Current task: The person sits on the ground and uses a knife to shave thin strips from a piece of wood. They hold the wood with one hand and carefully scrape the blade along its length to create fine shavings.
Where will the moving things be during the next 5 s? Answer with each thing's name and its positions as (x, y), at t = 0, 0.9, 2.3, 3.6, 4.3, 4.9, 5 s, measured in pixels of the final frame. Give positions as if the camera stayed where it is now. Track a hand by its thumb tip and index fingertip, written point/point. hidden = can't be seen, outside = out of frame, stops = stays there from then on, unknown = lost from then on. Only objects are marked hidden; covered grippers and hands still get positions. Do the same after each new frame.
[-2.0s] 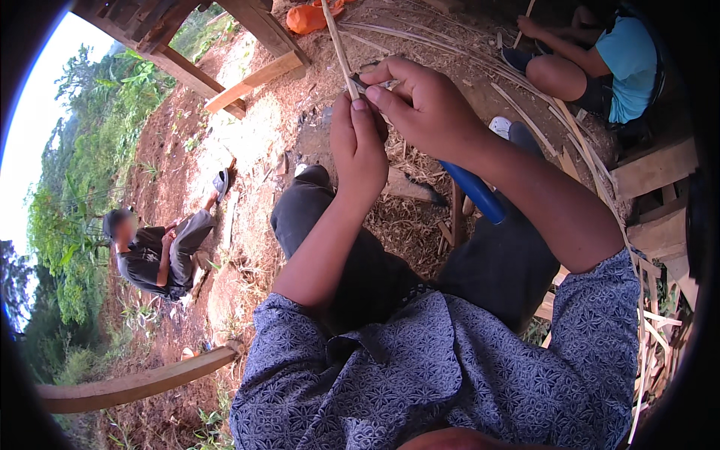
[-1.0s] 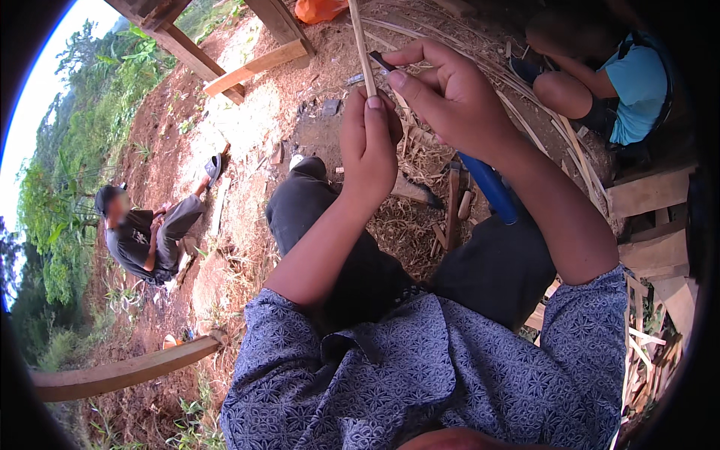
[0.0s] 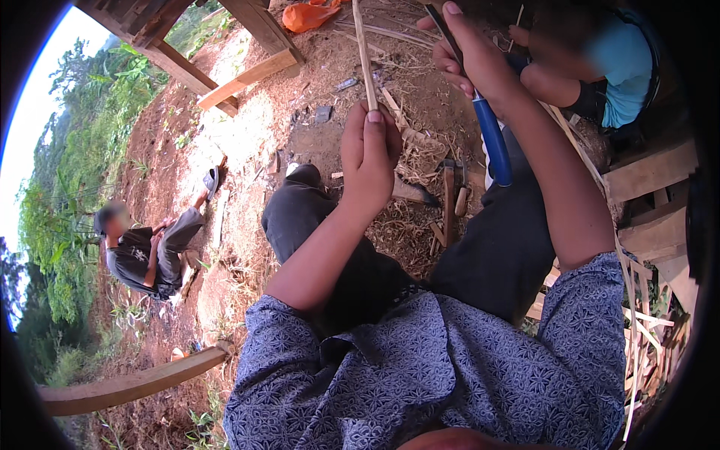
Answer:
thin pale wood strip: (364, 58) (405, 61) (363, 53) (354, 58) (343, 66) (371, 68) (356, 70)
blue-handled chisel: (479, 103) (486, 100) (463, 166) (455, 160) (426, 157) (468, 98) (452, 123)
left hand: (375, 112)/(390, 122) (406, 121)/(415, 134) (375, 101)/(392, 120) (357, 101)/(378, 119) (348, 104)/(368, 125) (372, 113)/(387, 132) (361, 111)/(375, 125)
right hand: (441, 12)/(426, 41) outside/(450, 37) (383, 79)/(398, 115) (387, 88)/(406, 119) (363, 81)/(382, 115) (433, 8)/(441, 45) (396, 37)/(418, 73)

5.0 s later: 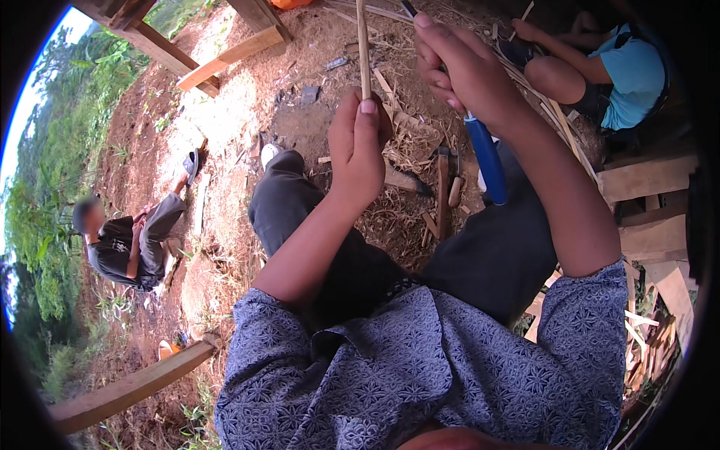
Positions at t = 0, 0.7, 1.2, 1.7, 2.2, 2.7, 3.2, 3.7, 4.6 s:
thin pale wood strip: (363, 51) (372, 56) (360, 55) (371, 51) (346, 59) (349, 55) (418, 63) (365, 83) (390, 172)
blue-handled chisel: (474, 124) (473, 143) (460, 163) (446, 157) (463, 119) (439, 154) (493, 45) (494, 136) (440, 203)
left hand: (367, 99)/(381, 116) (380, 96)/(379, 104) (372, 88)/(376, 87) (383, 85)/(386, 86) (360, 98)/(367, 104) (363, 93)/(371, 100) (410, 124)/(406, 131) (367, 115)/(374, 120) (397, 196)/(394, 205)
right hand: (419, 18)/(438, 62) (394, 60)/(400, 94) (376, 78)/(381, 104) (385, 52)/(392, 89) (405, 25)/(426, 67) (359, 71)/(370, 102) outside (433, 96)/(432, 106) (404, 177)/(402, 170)

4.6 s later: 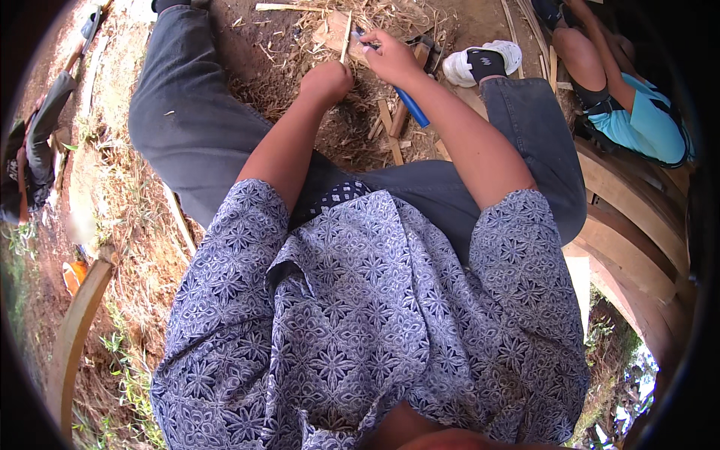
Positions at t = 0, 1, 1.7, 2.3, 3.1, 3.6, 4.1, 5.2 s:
thin pale wood strip: (345, 39) (368, 43) (367, 51) (368, 51) (371, 49) (373, 51) stops
blue-handled chisel: (402, 93) (411, 134) (421, 126) (414, 131) (445, 108) (419, 131) (455, 70) (425, 127)
left hand: (347, 69)/(338, 78) (369, 73)/(357, 77) (367, 74)/(355, 84) (370, 77)/(358, 79) (372, 71)/(360, 85) (373, 78)/(362, 85) (374, 79)/(360, 91) (373, 84)/(363, 86)
right hand: (367, 50)/(365, 41) (376, 67)/(374, 62) (381, 65)/(378, 60) (375, 62)/(377, 56) (399, 51)/(397, 51) (379, 62)/(380, 59) (440, 2)/(446, 3) (387, 64)/(388, 59)

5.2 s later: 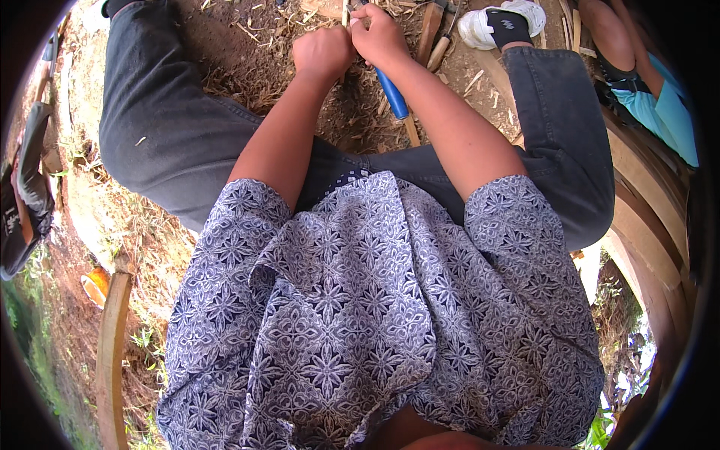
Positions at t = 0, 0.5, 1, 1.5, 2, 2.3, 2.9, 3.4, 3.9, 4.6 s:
thin pale wood strip: (345, 13) (344, 15) (348, 18) (344, 17) (327, 26) (308, 26) (298, 23) (279, 36) (272, 33) (268, 34)
blue-handled chisel: (382, 77) (383, 70) (392, 55) (410, 41) (395, 46) stops
wooden-handled knife: (443, 43) (443, 43) (443, 43) (434, 44) (429, 44) (427, 37) (403, 25) (339, 44) (317, 42) (336, 53)
left hand: (347, 42)/(338, 46) (349, 39)/(339, 49) (352, 37)/(341, 49) (352, 35)/(337, 42) (329, 63)/(323, 44) (296, 51)/(292, 34) (277, 13)/(263, 13) (256, 40)/(242, 39) (248, 36)/(231, 35) (245, 35)/(228, 34)
right hand: (357, 20)/(358, 15) (365, 8)/(367, 5) (373, 1)/(374, 2) (413, 1)/(415, 1) (417, 49)/(435, 44) (419, 44)/(421, 49) (354, 34)/(364, 28) (303, 66)/(307, 55) stops

